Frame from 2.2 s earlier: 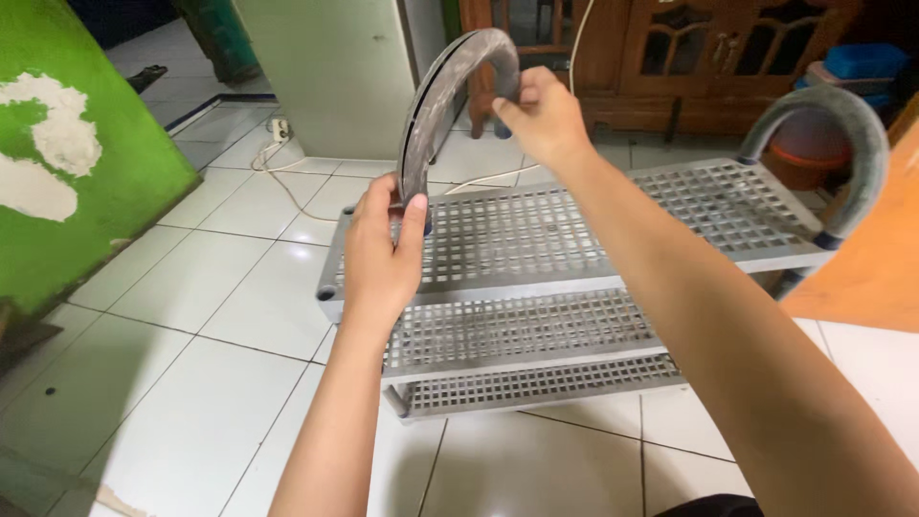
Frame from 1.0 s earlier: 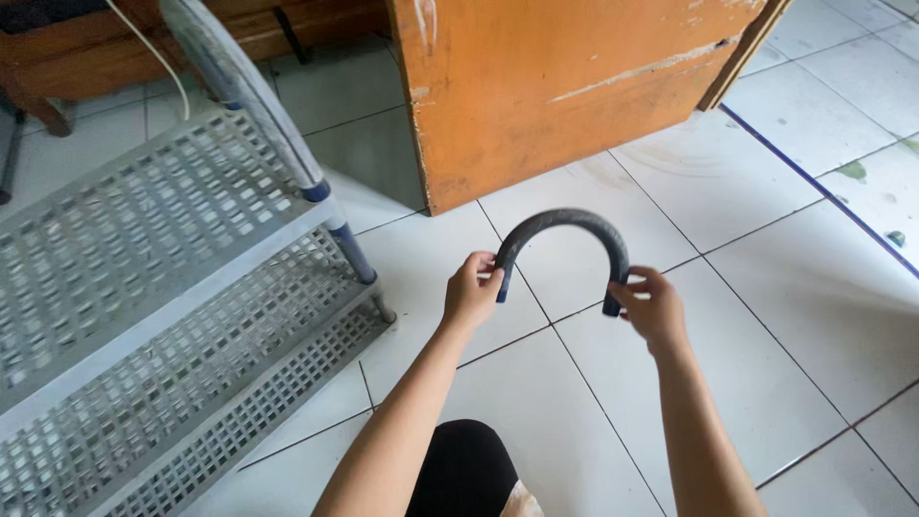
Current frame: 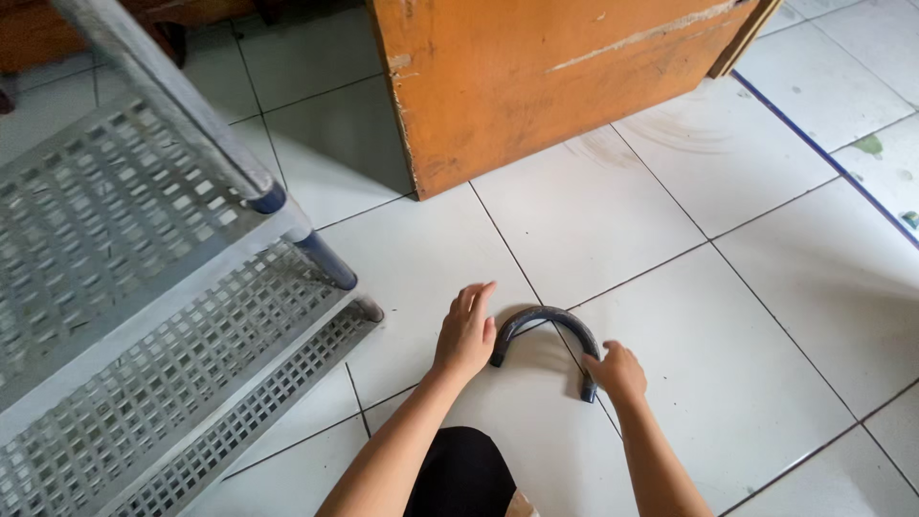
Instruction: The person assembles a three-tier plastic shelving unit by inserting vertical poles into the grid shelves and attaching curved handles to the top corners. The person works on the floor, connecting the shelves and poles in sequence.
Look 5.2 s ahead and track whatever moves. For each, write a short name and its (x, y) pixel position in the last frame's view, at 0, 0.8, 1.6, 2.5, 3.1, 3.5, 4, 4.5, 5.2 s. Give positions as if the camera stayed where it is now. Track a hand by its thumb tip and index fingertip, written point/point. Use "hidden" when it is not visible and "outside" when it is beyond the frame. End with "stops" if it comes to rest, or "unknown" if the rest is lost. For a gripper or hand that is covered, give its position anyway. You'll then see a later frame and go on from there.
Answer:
gray curved handle: (547, 313) (472, 350) stops
gray curved handle: (158, 79) (158, 79) outside (522, 321) (514, 367) (473, 379) stops
gray plastic grid shelf: (101, 237) (101, 237) (101, 237) (101, 237) (101, 237) (101, 237) outside outside outside
gray pole with blue ends: (326, 258) (326, 258) (326, 258) (326, 258) (326, 258) (326, 258) (298, 272) (306, 230) (297, 266)
left hand: (488, 320)/(491, 286) (94, 46)/outside outside (463, 359)/(450, 350) (464, 388)/(456, 387) (408, 320)/(381, 293) (187, 252)/(229, 246) (284, 256)/(274, 259) (178, 70)/(150, 76)
right hand: (583, 356)/(606, 343) (193, 183)/(215, 115) (259, 171)/(280, 141) (558, 397)/(572, 370) (545, 435)/(559, 401) (471, 355)/(490, 315) (293, 254)/(308, 233) (344, 243)/(327, 197) (250, 164)/(240, 148)

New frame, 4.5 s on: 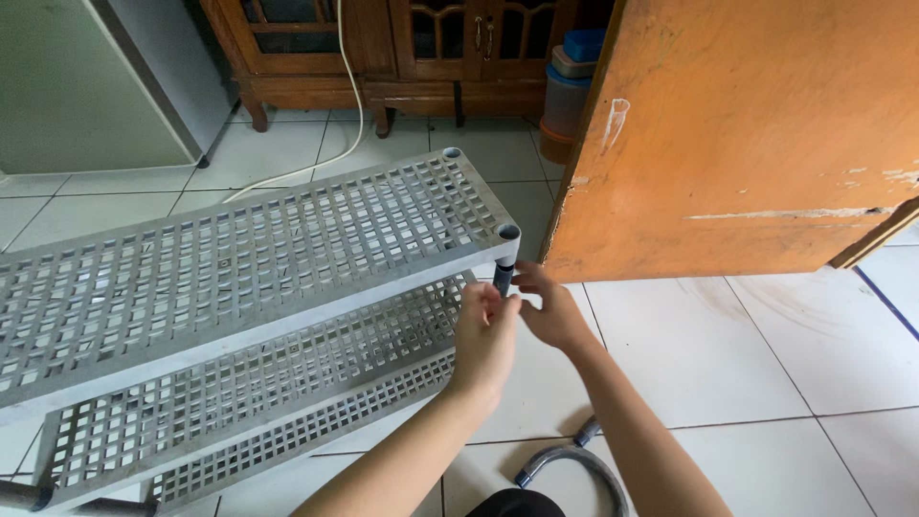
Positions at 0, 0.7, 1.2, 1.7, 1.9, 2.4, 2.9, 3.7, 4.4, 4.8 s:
gray plastic grid shelf: (237, 280) (221, 289) (227, 289) (218, 287) (221, 287) (281, 269) (283, 246) (229, 249) (273, 264) (267, 265)
gray pole with blue ends: (503, 280) (492, 298) stops
left hand: (514, 289)/(501, 290) (458, 164)/(432, 161) (461, 156)/(437, 175) (434, 151)/(404, 146) (405, 162)/(375, 155) (126, 285)/(83, 258) (2, 440)/outside outside (26, 332)/(12, 298) (4, 311)/outside
right hand: (518, 297)/(518, 263) (463, 227)/(457, 215) (466, 242)/(461, 226) (530, 185)/(531, 171) (497, 172)/(504, 148) (131, 302)/(96, 260) outside outside outside/(25, 269) outside/(16, 279)

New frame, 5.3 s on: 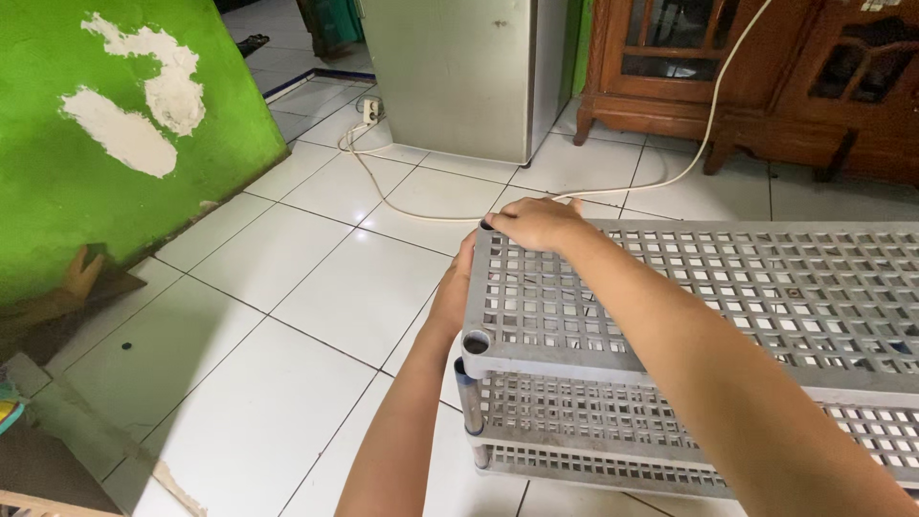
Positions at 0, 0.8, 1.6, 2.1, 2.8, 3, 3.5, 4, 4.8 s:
gray plastic grid shelf: (747, 294) (748, 292) (798, 283) outside outside outside outside outside outside
left hand: (503, 279)/(484, 225) (642, 288)/(648, 250) (784, 368)/(875, 341) outside outside outside outside outside outside
right hand: (487, 219)/(497, 230) (664, 197)/(674, 196) (766, 196)/(772, 218) outside outside outside outside outside outside

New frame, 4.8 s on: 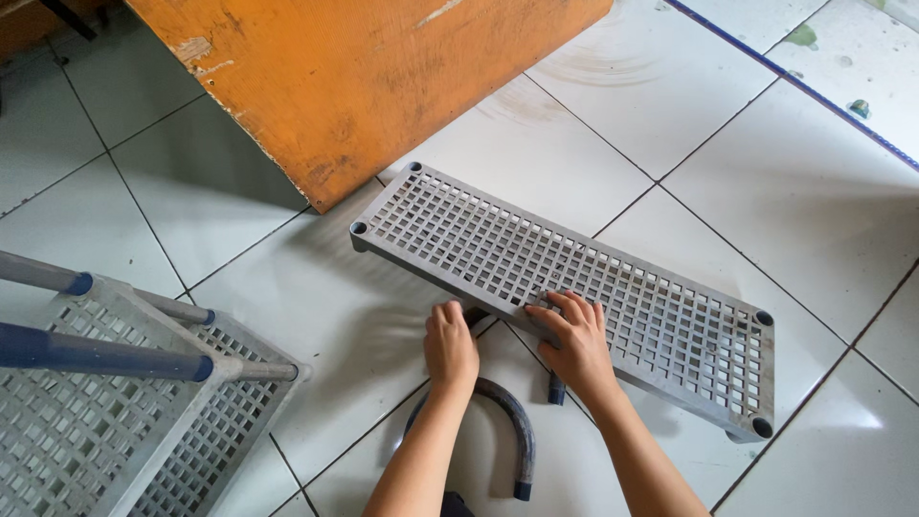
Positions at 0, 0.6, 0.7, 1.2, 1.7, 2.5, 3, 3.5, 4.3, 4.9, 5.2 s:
gray pole with blue ends: (101, 356) (101, 356) (101, 356) (101, 356) (86, 343) (351, 339) (381, 355) (318, 416) stops
gray pole with blue ends: (32, 271) (32, 271) (32, 271) (32, 271) (32, 271) (32, 271) (32, 271) (32, 271) outside (137, 164) (329, 277)
left hand: (460, 326)/(457, 306) (422, 364)/(413, 343) (417, 370)/(405, 347) (251, 398)/(198, 370) (185, 361)/(158, 330) (376, 381)/(361, 355) (392, 396)/(387, 374) (133, 339)/(54, 309) (36, 244)/(12, 241) (183, 243)/(180, 241) (335, 316)/(342, 319)
right hand: (545, 346)/(530, 308) (550, 341)/(535, 309) (550, 341)/(538, 309) (337, 289)/(351, 240) (152, 365)/(166, 335) (359, 354)/(388, 286) (387, 368)/(397, 322) (249, 271)/(261, 237) (35, 260)/(33, 241) (184, 256)/(178, 225) (345, 320)/(350, 259)

